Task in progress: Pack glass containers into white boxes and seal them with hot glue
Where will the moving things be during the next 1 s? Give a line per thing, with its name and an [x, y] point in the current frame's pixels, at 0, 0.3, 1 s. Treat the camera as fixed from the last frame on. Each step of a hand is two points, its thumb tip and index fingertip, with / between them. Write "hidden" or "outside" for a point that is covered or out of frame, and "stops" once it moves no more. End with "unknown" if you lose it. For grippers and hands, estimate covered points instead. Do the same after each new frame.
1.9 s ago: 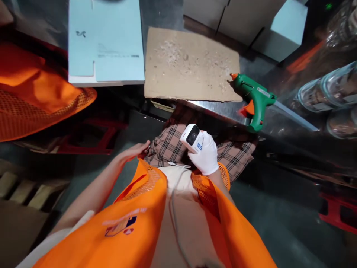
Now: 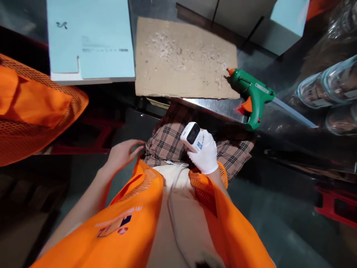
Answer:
left hand: [146, 148]/[145, 145] [187, 150]/[184, 125] [176, 129]/[178, 121]
right hand: [191, 148]/[197, 132] [186, 145]/[197, 131] [189, 149]/[190, 142]

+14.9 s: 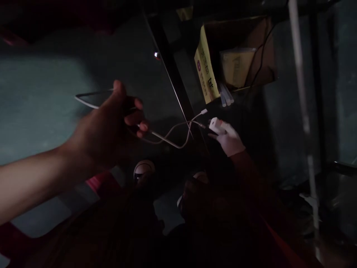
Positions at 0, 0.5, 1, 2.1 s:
white charging cable: [151, 132] [174, 119] hidden [185, 117]
white charger plug: [216, 126] [209, 131] [216, 139] [216, 144]
left hand: [118, 79]/[139, 106] [185, 115]/[186, 120] unknown
right hand: [213, 127]/[213, 120] [210, 128]/[211, 127] [223, 136]/[215, 135] [214, 145]/[212, 135]

